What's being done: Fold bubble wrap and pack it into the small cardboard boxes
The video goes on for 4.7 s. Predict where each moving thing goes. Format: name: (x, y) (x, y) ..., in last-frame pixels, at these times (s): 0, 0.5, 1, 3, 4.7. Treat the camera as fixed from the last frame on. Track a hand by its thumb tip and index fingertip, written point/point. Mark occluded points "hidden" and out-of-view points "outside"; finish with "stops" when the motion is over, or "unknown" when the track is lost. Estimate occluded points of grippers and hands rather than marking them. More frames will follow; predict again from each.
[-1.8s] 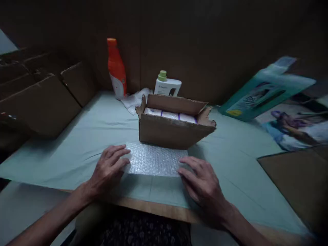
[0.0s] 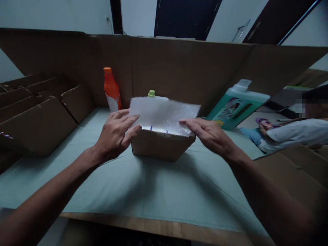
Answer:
short bubble wrap sheet: (163, 116) (161, 129) (163, 129) (87, 96) (87, 96)
small cardboard box with white and purple packs: (160, 142) (160, 142) (160, 142) (90, 105) (88, 103)
left hand: (138, 129)/(138, 123) (153, 134)/(140, 132) (147, 131)/(146, 120) unknown
right hand: (187, 126)/(183, 129) (180, 131)/(176, 130) unknown

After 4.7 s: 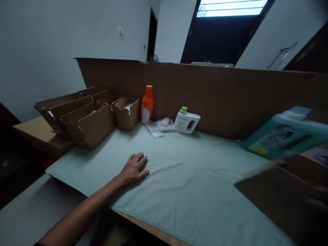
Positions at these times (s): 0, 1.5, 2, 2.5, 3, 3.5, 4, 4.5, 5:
small cardboard box with red snack packets: hidden hidden hidden (185, 150) (182, 135) stops
long bubble wrap strip: (165, 124) (167, 124) (163, 144) (155, 177) (161, 170) (171, 184) (168, 180) (166, 180) (172, 188)
left hand: (147, 172)/(147, 158) (169, 125)/(168, 120) unknown

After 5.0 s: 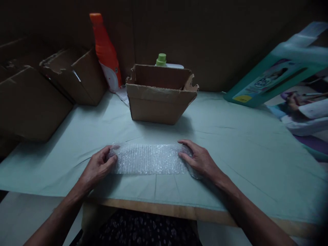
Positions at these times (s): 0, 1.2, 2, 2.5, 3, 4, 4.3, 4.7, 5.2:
long bubble wrap strip: (153, 159) (158, 154) (156, 159) (152, 163) (149, 165) (147, 157) (147, 155) (147, 157) (141, 167)
left hand: (118, 156)/(119, 148) (123, 153)/(118, 148) (143, 130)/(146, 129) (132, 130)/(137, 130) (144, 141)/(148, 129) (144, 185)/(146, 167) (144, 170)/(142, 157) (141, 164)/(142, 153) (136, 169)/(127, 155)
right hand: (180, 152)/(177, 142) (192, 148)/(192, 143) (189, 199)/(176, 183) (159, 177)/(155, 181) (167, 193)/(161, 195) (158, 176)/(151, 172) (158, 176)/(153, 167) (157, 173)/(154, 160) (149, 162)/(144, 159)

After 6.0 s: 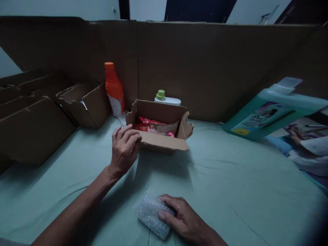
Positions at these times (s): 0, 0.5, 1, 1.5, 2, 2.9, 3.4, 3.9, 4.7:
small cardboard box with red snack packets: (158, 130) (158, 130) (158, 129) (158, 129) (159, 127) (103, 161) (46, 138) (52, 131) (48, 134)
long bubble wrap strip: (154, 215) (163, 120) (150, 129) (143, 129) hidden hidden hidden hidden hidden
left hand: (136, 137)/(142, 134) (135, 144)/(139, 141) (136, 145)/(140, 141) (136, 143)/(140, 141) (129, 137)/(119, 120) (89, 195)/(78, 178) (62, 173)/(29, 164) unknown
right hand: (158, 213)/(157, 214) (171, 121)/(166, 116) (147, 128)/(148, 130) (143, 129)/(139, 129) (192, 143)/(195, 134) (135, 162)/(135, 153) (85, 145)/(88, 128) (88, 150)/(83, 142) (89, 232)/(89, 211)

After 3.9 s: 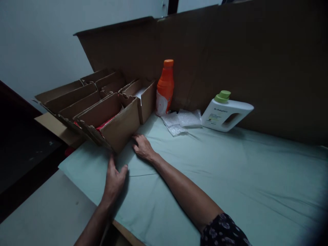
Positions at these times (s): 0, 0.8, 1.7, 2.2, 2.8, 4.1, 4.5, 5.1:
right hand: (133, 145)/(130, 137) (136, 226)/(136, 206) (142, 233)/(142, 216) (141, 235)/(143, 217) outside/(141, 238) (183, 143)/(180, 142) unknown

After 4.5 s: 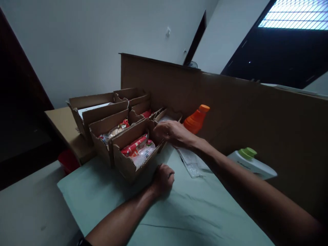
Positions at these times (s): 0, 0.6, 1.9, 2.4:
short bubble wrap sheet: (165, 119) (165, 119) (167, 111) (214, 160)
left hand: (171, 176)/(175, 176) (171, 175)/(176, 175) (169, 172)/(173, 171) (167, 170)/(172, 166)

